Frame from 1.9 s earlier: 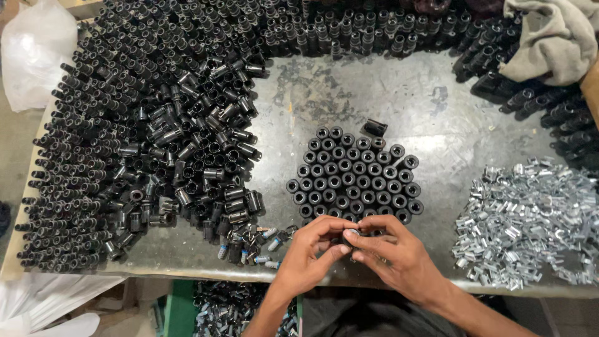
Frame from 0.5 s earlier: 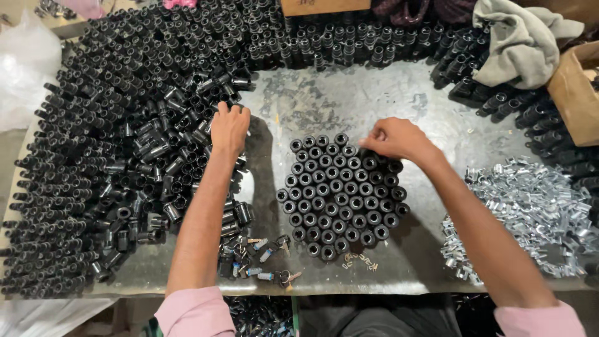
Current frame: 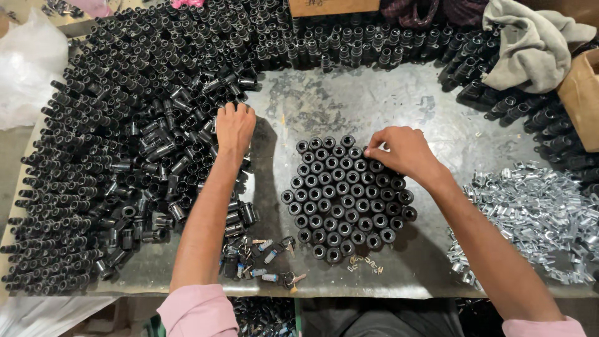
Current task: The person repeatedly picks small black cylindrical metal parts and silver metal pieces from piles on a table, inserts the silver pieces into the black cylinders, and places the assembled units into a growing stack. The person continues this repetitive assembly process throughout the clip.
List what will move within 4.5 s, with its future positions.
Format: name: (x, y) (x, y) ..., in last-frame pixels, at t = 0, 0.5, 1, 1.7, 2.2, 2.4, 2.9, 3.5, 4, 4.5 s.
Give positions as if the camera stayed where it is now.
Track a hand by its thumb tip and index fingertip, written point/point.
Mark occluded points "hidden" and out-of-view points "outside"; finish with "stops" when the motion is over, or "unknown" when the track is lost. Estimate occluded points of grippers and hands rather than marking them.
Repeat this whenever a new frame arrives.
black metal cylinder: (236, 109) (253, 94) (279, 105) (298, 127) (381, 258) (384, 248) (386, 245) (378, 258) (288, 218) hidden
small silver metal piece: hidden hidden hidden hidden hidden hidden (436, 179) (436, 179) (436, 179) (453, 182)
left hand: (244, 119)/(245, 116) (257, 107)/(257, 96) (285, 115)/(280, 103) (311, 139)/(311, 124) (386, 268)/(384, 242) (386, 254)/(382, 235) (383, 261)/(390, 227) (382, 261)/(376, 245) (290, 214)/(289, 200) (258, 163)/(251, 152)
right hand: (368, 153)/(372, 151) (537, 232)/(531, 217) outside outside (480, 171)/(492, 164) (471, 166)/(482, 159) (404, 255)/(398, 242) (383, 275)/(388, 251) (437, 179)/(428, 162) (459, 183)/(450, 177)

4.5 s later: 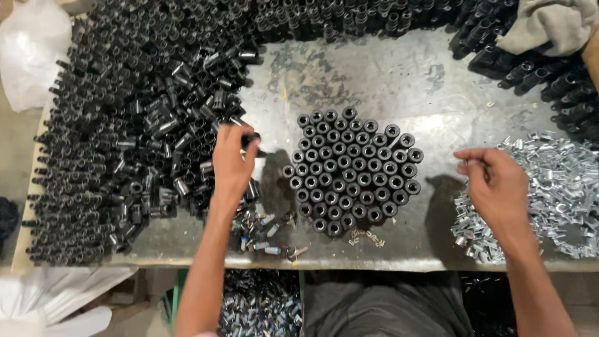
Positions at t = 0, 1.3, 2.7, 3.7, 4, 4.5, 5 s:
black metal cylinder: (249, 140) (343, 221) hidden hidden hidden hidden hidden
black metal cylinder: hidden (252, 141) (295, 191) (365, 230) (352, 230) (296, 133) (296, 133)
small silver metal piece: (462, 161) (343, 219) hidden hidden hidden hidden hidden
small silver metal piece: hidden hidden (465, 163) (370, 228) (352, 224) hidden hidden
small silver metal piece: hidden hidden hidden hidden hidden (458, 161) (472, 157)
left hand: (257, 144)/(251, 133) (342, 232)/(333, 215) (303, 200)/(297, 180) (360, 233)/(357, 219) (355, 240)/(345, 224) (268, 136)/(278, 118) (267, 147)/(264, 134)
right hand: (472, 162)/(462, 156) (344, 249)/(343, 227) (463, 163)/(469, 158) (381, 233)/(376, 220) (355, 261)/(355, 231) (454, 162)/(454, 152) (470, 161)/(469, 153)

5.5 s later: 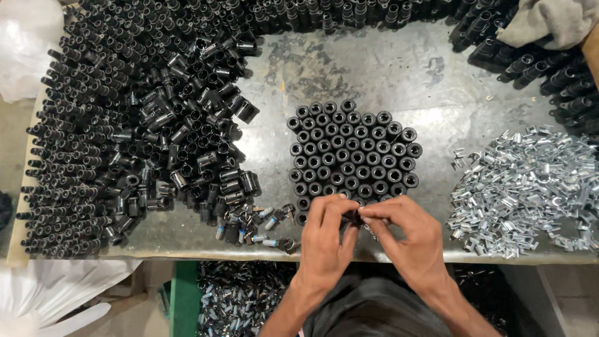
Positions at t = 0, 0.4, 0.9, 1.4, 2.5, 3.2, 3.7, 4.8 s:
black metal cylinder: (352, 216) (356, 242) (291, 138) (291, 138) (291, 138) hidden hidden hidden
black metal cylinder: (247, 112) (247, 112) (247, 112) (300, 164) (339, 242) hidden hidden hidden
small silver metal piece: (360, 213) (361, 236) hidden hidden hidden hidden hidden hidden
small silver metal piece: hidden hidden (457, 161) (430, 185) (345, 222) hidden hidden hidden
small silver metal piece: hidden hidden hidden hidden hidden hidden (448, 169) (335, 233)
left hand: (350, 223)/(350, 202) (350, 253)/(356, 231) (267, 138)/(272, 122) (307, 171)/(299, 156) (353, 233)/(339, 224) (268, 138)/(268, 137) (261, 138)/(257, 129) (330, 240)/(324, 228)
right hand: (371, 220)/(367, 210) (369, 261)/(359, 242) (458, 159)/(457, 152) (440, 187)/(429, 180) (350, 244)/(350, 226) (443, 178)/(451, 164) (451, 171)/(449, 163) (342, 243)/(337, 233)

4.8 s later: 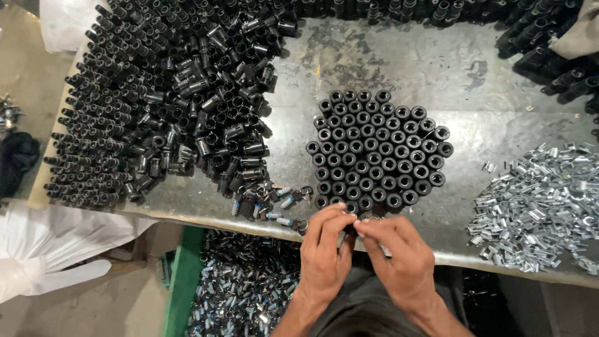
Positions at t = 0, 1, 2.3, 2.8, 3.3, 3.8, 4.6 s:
black metal cylinder: (349, 223) (312, 138) stops
black metal cylinder: hidden (241, 144) (374, 227) (392, 217) (444, 140) hidden hidden
black metal cylinder: hidden hidden hidden hidden (238, 169) (346, 202) (380, 215)
small silver metal piece: hidden (489, 172) (380, 222) hidden hidden hidden hidden
small silver metal piece: hidden hidden hidden hidden hidden (486, 171) (385, 208)
left hand: (351, 230)/(348, 216) (252, 161)/(254, 150) (379, 232)/(367, 221) (388, 231)/(370, 216) (257, 183)/(250, 161) (352, 213)/(347, 189) (377, 220)/(370, 207)
right hand: (363, 234)/(361, 222) (491, 173)/(492, 161) (382, 239)/(384, 222) (391, 218)/(395, 201) (451, 119)/(452, 111) (485, 175)/(481, 166) (388, 229)/(394, 207)

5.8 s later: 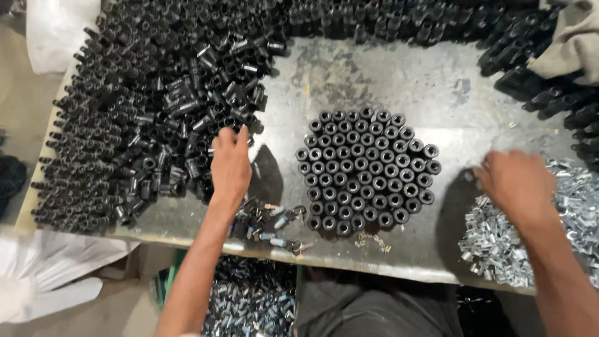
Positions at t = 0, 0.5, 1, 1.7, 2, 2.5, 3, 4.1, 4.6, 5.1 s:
black metal cylinder: (234, 137) (352, 222) (376, 232) (305, 132) (308, 133) (308, 133) (308, 133) (308, 133) (308, 133) hidden
black metal cylinder: hidden hidden hidden hidden (250, 87) (377, 245) (383, 271) (340, 279) (302, 187) (306, 171)
black metal cylinder: hidden hidden hidden hidden hidden hidden hidden (250, 183) (250, 183) (244, 170)
small silver metal piece: hidden (470, 183) (381, 228) hidden hidden hidden hidden hidden hidden hidden
small silver metal piece: hidden hidden hidden (473, 184) (478, 186) (414, 273) (377, 265) (349, 283) hidden hidden
left hand: (242, 152)/(244, 129) (358, 227)/(347, 207) (372, 244)/(375, 221) (287, 130)/(297, 114) (255, 85)/(255, 78) (354, 261)/(351, 233) (367, 282)/(372, 261) (341, 302)/(346, 275) (302, 194)/(296, 171) (253, 182)/(249, 164)
right hand: (477, 173)/(490, 169) (474, 189)/(469, 181) (391, 239)/(388, 229) (474, 185)/(474, 179) (484, 192)/(479, 183) (413, 270)/(405, 266) (388, 280)/(385, 267) (360, 298)/(353, 283) (465, 187)/(471, 179) (483, 195)/(489, 190)

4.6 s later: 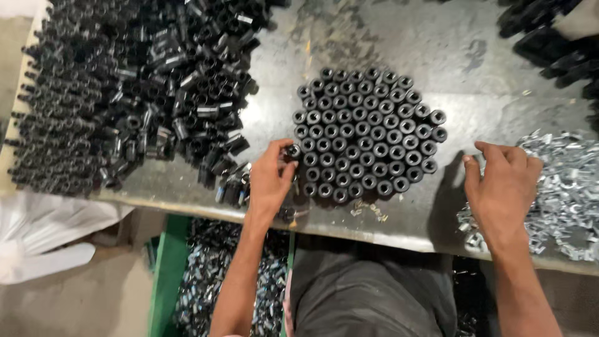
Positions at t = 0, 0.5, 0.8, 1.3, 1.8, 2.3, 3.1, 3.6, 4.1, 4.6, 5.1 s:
black metal cylinder: (293, 151) (298, 132) stops
black metal cylinder: (237, 145) (231, 135) (299, 184) (380, 228) (369, 226) (301, 172) (291, 157) hidden hidden hidden hidden
black metal cylinder: hidden hidden hidden hidden hidden hidden (220, 110) (279, 169) (339, 216) (292, 164) (294, 155)
small silver metal piece: hidden (486, 168) (474, 207) (396, 243) (376, 230) hidden hidden hidden hidden hidden hidden
small silver metal piece: hidden hidden hidden hidden hidden hidden (460, 174) (419, 208) (346, 209) hidden hidden
left hand: (295, 164)/(289, 138) (243, 149)/(238, 130) (313, 174)/(306, 161) (386, 212)/(389, 189) (364, 235)/(371, 211) (303, 184)/(294, 164) (230, 124)/(235, 108) (293, 171)/(281, 155) (340, 216)/(337, 202) (295, 163)/(285, 149) (235, 123)/(235, 112)
right hand: (468, 160)/(476, 151) (487, 169)/(493, 164) (478, 212)/(474, 201) (405, 248)/(402, 243) (382, 235)/(381, 225) (439, 202)/(447, 181) (463, 176)/(465, 167) (424, 207)/(420, 196) (353, 215)/(351, 203) (408, 187)/(414, 176) (451, 161)/(456, 151)

